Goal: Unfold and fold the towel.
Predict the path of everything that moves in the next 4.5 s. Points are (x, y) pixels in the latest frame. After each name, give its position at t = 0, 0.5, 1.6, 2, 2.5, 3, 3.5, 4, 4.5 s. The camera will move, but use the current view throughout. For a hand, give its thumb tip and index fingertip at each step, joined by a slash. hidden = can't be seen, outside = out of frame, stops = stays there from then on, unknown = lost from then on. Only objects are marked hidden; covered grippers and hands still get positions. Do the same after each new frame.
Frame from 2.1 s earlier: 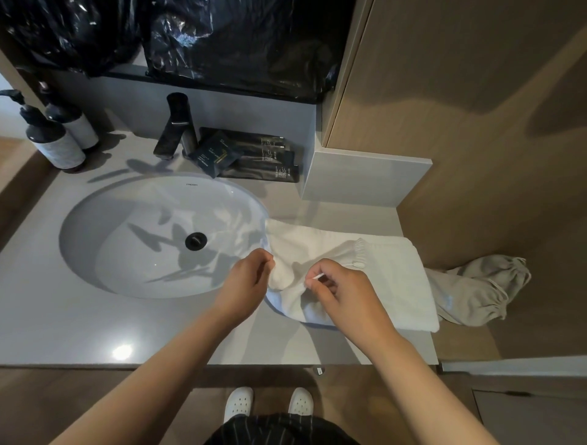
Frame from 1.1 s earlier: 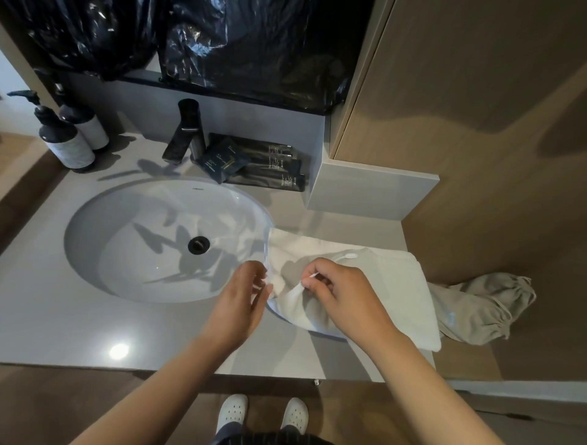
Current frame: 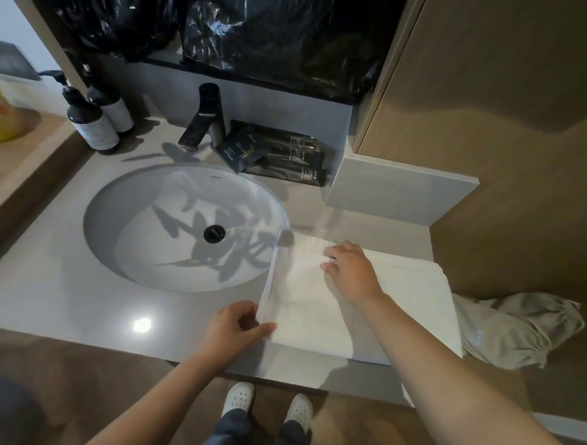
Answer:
white folded hand towel: (358, 303) (358, 297) (369, 306) (336, 307) (332, 306) (336, 302) (341, 305) (332, 305) (333, 314)
left hand: (275, 323)/(263, 323) (267, 306)/(259, 326) (247, 275)/(245, 294) (203, 279)/(199, 298) (209, 283)/(212, 307) (198, 296)/(200, 321) (238, 295)/(235, 273) (284, 301)/(277, 263) (366, 296)/(363, 263)
right hand: (324, 262)/(325, 256) (318, 246)/(321, 241) (331, 267)/(332, 256) (277, 262)/(284, 253) (275, 266)/(282, 261) (285, 242)/(290, 244) (313, 264)/(316, 251) (384, 317)/(405, 296) (441, 348)/(460, 342)

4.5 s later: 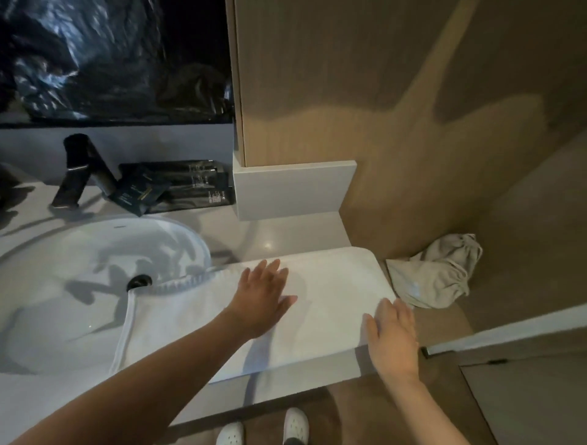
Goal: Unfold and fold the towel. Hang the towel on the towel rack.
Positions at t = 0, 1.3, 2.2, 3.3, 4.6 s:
white folded hand towel: (271, 321) (302, 327) (216, 156) hidden hidden
left hand: (292, 293)/(285, 263) (361, 273)/(333, 265) outside unknown
right hand: (370, 314)/(385, 302) (390, 328)/(391, 331) outside unknown

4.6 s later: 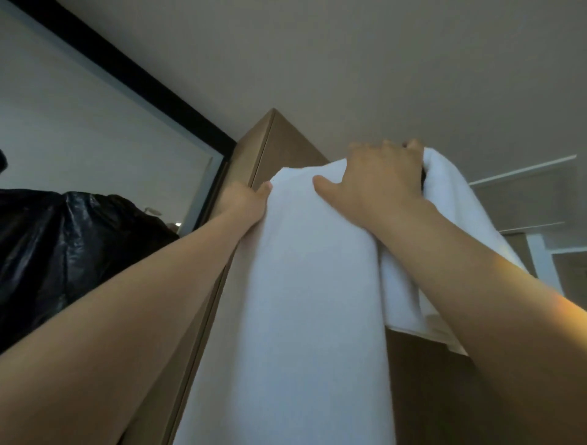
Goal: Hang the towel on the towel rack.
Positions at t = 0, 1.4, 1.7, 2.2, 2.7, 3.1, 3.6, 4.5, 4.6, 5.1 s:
white folded hand towel: (303, 349) (300, 307) (299, 302) (294, 307) (294, 275) (300, 261) (289, 260) (297, 252) (294, 255) (299, 259)
left hand: (268, 182)/(251, 201) (284, 170)/(269, 197) (275, 178)/(263, 210) (266, 227)/(267, 251) (262, 191)/(258, 217) (267, 187)/(258, 212) (254, 233)/(261, 257) (256, 201)/(254, 227) (255, 205)/(250, 232) (245, 229)/(246, 240)
right hand: (318, 172)/(352, 170) (349, 135)/(371, 137) (340, 157)/(375, 160) (346, 156)/(378, 160) (338, 172)/(346, 145) (337, 159)/(362, 163) (326, 190)/(356, 152) (337, 169)/(338, 160) (332, 187)/(333, 171) (349, 234)/(351, 203)

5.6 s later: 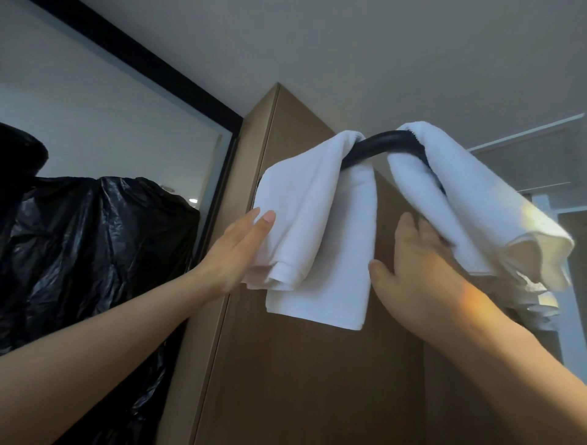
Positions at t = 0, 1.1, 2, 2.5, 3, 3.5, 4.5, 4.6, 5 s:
left hand: (270, 207)/(266, 202) (300, 250)/(287, 239) (317, 289)/(311, 293) (317, 323)/(346, 297) (255, 259)/(250, 272) (269, 268)/(283, 278) (276, 264)/(290, 271) (275, 265)/(289, 270) (274, 267)/(285, 269)
right hand: (375, 253)/(407, 205) (353, 260)/(357, 269) (358, 271)/(366, 248) (336, 258)/(351, 256) (330, 288)/(338, 286) (337, 270)/(374, 310) (334, 267)/(368, 312) (334, 269)/(359, 311) (340, 279)/(361, 317)

